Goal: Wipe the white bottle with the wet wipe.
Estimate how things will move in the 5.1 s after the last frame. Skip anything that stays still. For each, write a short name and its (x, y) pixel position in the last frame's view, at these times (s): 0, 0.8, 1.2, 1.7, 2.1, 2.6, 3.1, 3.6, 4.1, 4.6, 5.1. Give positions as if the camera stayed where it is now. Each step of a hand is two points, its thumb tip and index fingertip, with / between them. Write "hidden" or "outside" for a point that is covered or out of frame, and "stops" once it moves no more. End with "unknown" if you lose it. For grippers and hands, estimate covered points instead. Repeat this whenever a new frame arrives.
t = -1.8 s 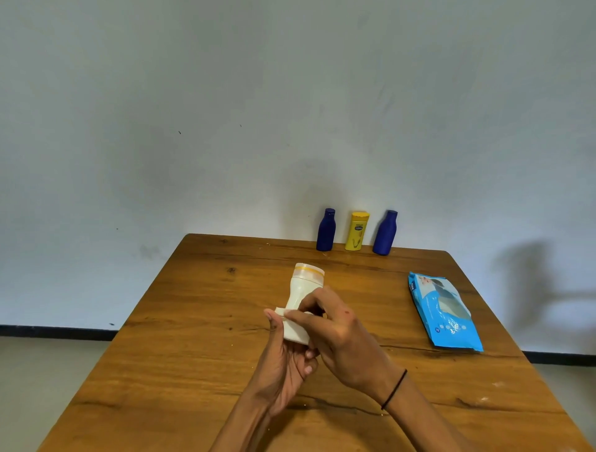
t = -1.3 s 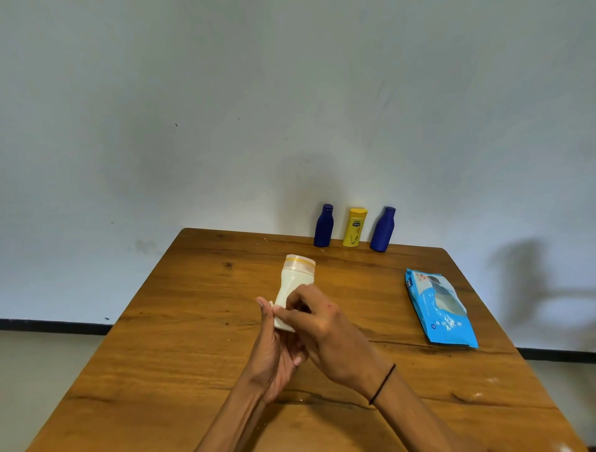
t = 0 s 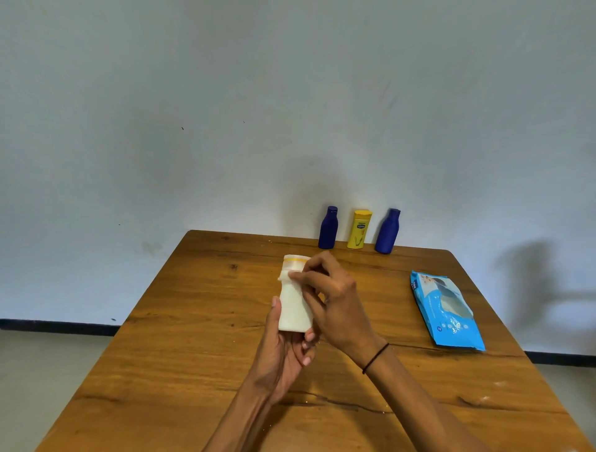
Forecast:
white bottle with orange-banded cap: (295, 294) (291, 298) (294, 302) (294, 302) (294, 304) (299, 304) (303, 310) (302, 307) (306, 310) (314, 307) (308, 300)
crumpled white wet wipe: (286, 276) (307, 285) (308, 279) (315, 295) (318, 286) (314, 290) (320, 295) (324, 295) (324, 312) (326, 309) (331, 314)
left hand: (281, 299)/(312, 302) (275, 302)/(310, 300) (279, 308)/(310, 306) (280, 307)/(310, 301) (277, 308)/(307, 306) (283, 311)/(315, 308) (288, 315)/(321, 312) (288, 312)/(321, 312) (283, 311)/(325, 315) (318, 293)/(308, 242) (309, 285)/(293, 245)
right hand: (298, 286)/(294, 272) (301, 286)/(303, 281) (306, 277)/(312, 275) (312, 292)/(315, 293) (326, 297)/(321, 281) (321, 276)/(314, 286) (324, 270)/(313, 290) (315, 279)/(312, 303) (304, 307)/(310, 316) (308, 307)/(325, 310) (311, 315)/(326, 314)

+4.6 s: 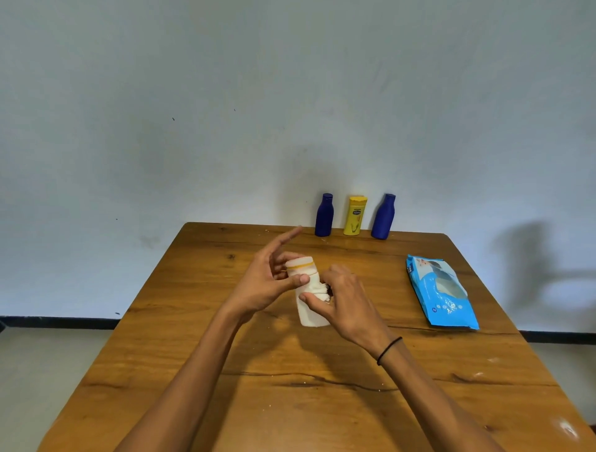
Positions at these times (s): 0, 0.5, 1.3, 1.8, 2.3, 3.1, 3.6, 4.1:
white bottle with orange-banded cap: (308, 291) (303, 284) (297, 271) (306, 275) (307, 277) (308, 278) (315, 284) (313, 281)
crumpled white wet wipe: (320, 293) (325, 297) (332, 286) (302, 277) (334, 266) (340, 275) (338, 274) (326, 272)
left hand: (311, 277)/(301, 228) (303, 270)/(286, 231) (284, 258)/(264, 234) (296, 265)/(280, 261) (296, 273)/(279, 273) (297, 273)/(287, 274) (306, 296)/(300, 272) (299, 279)/(293, 274)
right hand: (303, 292)/(319, 294) (306, 299)/(321, 298) (316, 287)/(326, 277) (309, 286)/(307, 269) (331, 275)/(334, 264) (325, 268)/(333, 268) (329, 265)/(335, 266) (327, 278)/(329, 271)

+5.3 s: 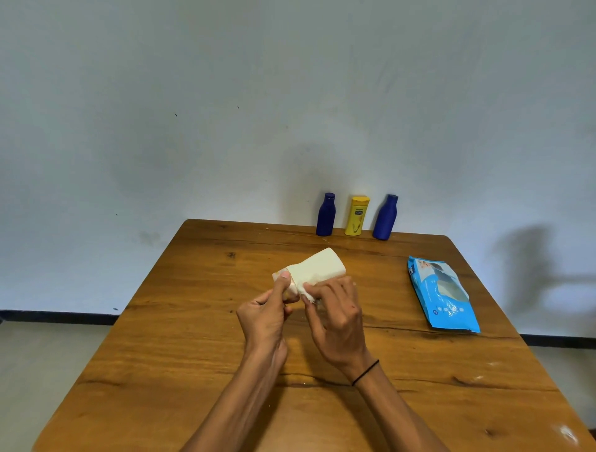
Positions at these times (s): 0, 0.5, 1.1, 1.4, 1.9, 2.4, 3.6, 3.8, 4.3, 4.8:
white bottle with orange-banded cap: (310, 273) (317, 268) (320, 270) (324, 282) (320, 292) (317, 300) (316, 310) (316, 303) (302, 303) (305, 303)
crumpled white wet wipe: (305, 293) (310, 287) (312, 275) (351, 263) (318, 282) (319, 281) (325, 289) (332, 281) (311, 283) (323, 277)
left hand: (289, 278)/(292, 286) (296, 281)/(299, 284) (306, 285)/(303, 277) (308, 289)/(305, 288) (310, 289)/(312, 285) (313, 297)/(309, 291) (331, 315)/(318, 283) (325, 308)/(321, 286) (311, 302)/(303, 278) (313, 308)/(305, 283)
right hand: (313, 298)/(312, 287) (310, 289)/(311, 285) (314, 279)/(315, 275) (346, 263)/(349, 260) (317, 287)/(313, 282) (313, 281)/(319, 284) (316, 281)/(302, 283) (325, 275)/(312, 274) (316, 281)/(311, 273) (317, 275)/(319, 275)

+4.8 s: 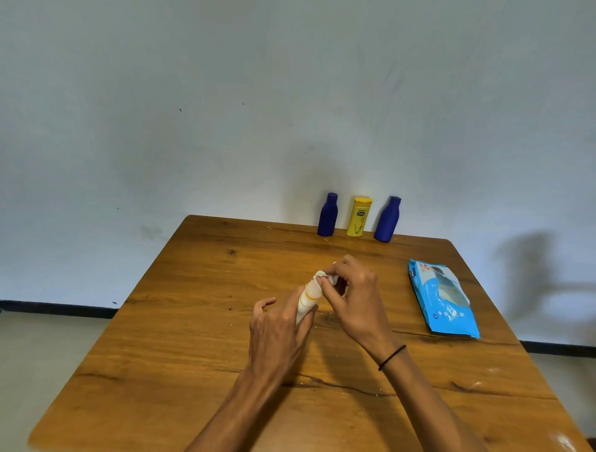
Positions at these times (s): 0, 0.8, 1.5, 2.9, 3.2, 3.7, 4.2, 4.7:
crumpled white wet wipe: (324, 278) (312, 284) (322, 286) (321, 276) (293, 319) (307, 282) (307, 309) (293, 336)
left hand: (313, 308)/(305, 283) (318, 308)/(312, 298) (275, 287)/(305, 291) (269, 280)/(320, 290) (262, 282)/(313, 291) (270, 286)/(320, 293) (291, 292)/(322, 299) (299, 288)/(320, 296)
right hand: (317, 276)/(319, 276) (312, 287)/(307, 280) (327, 299)/(314, 278) (320, 290)/(320, 280) (301, 322)/(300, 319) (308, 290)/(312, 283) (305, 317)/(305, 310) (294, 341)/(289, 333)

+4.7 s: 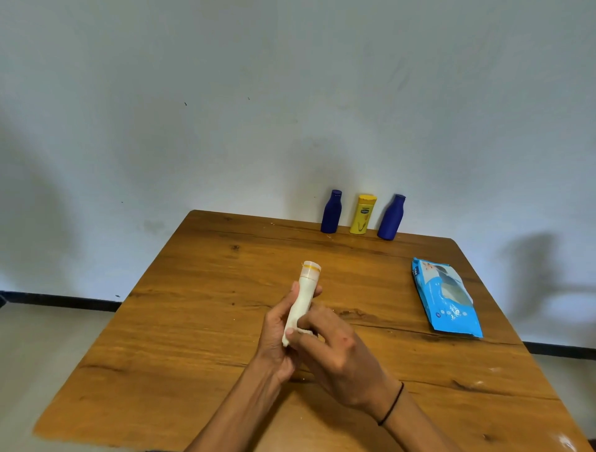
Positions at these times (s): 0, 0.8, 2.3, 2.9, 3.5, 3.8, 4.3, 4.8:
white bottle with orange-banded cap: (302, 302) (309, 294) (313, 291) (312, 283) (313, 291) (311, 294) (313, 300) (298, 288)
crumpled white wet wipe: (297, 331) (313, 313) (316, 289) (295, 313) (329, 257) (323, 284) (316, 274) (313, 309)
left hand: (303, 284)/(324, 292) (287, 281)/(322, 282) (315, 294)/(316, 287) (293, 284)/(316, 283) (325, 312)/(313, 267) (317, 303)/(313, 269) (307, 289)/(315, 265) (299, 285)/(312, 288)
right hand: (298, 336)/(292, 328) (316, 323)/(315, 313) (316, 295)/(318, 288) (300, 320)/(300, 314) (326, 272)/(326, 262) (321, 296)/(319, 288) (316, 286)/(319, 277) (318, 316)/(313, 309)

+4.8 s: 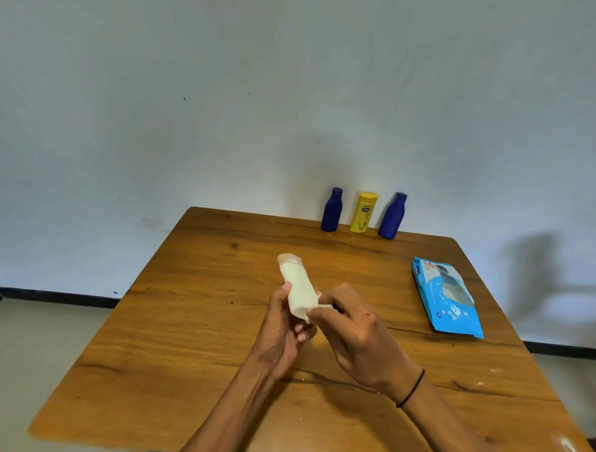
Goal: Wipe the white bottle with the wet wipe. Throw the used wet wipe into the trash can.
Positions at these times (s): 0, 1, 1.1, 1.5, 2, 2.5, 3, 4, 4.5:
white bottle with orange-banded cap: (299, 287) (297, 288) (297, 288) (308, 296) (296, 265) (287, 228) (304, 210) (309, 212) (309, 212)
crumpled white wet wipe: (314, 309) (319, 296) (318, 292) (330, 267) (316, 271) (310, 250) (315, 242) (306, 249) (293, 264)
left hand: (300, 284)/(312, 288) (288, 273)/(314, 268) (287, 275)/(317, 272) (303, 285)/(324, 290) (297, 264)/(299, 260) (290, 229)/(283, 221) (306, 211)/(301, 201) (306, 248)/(300, 224) (296, 271)/(299, 252)
right hand: (319, 316)/(314, 309) (323, 309)/(317, 298) (321, 305)/(315, 294) (331, 266)/(331, 261) (315, 266)/(315, 264) (310, 245)/(309, 243) (316, 239)/(316, 235) (309, 245)/(307, 241) (294, 262)/(296, 258)

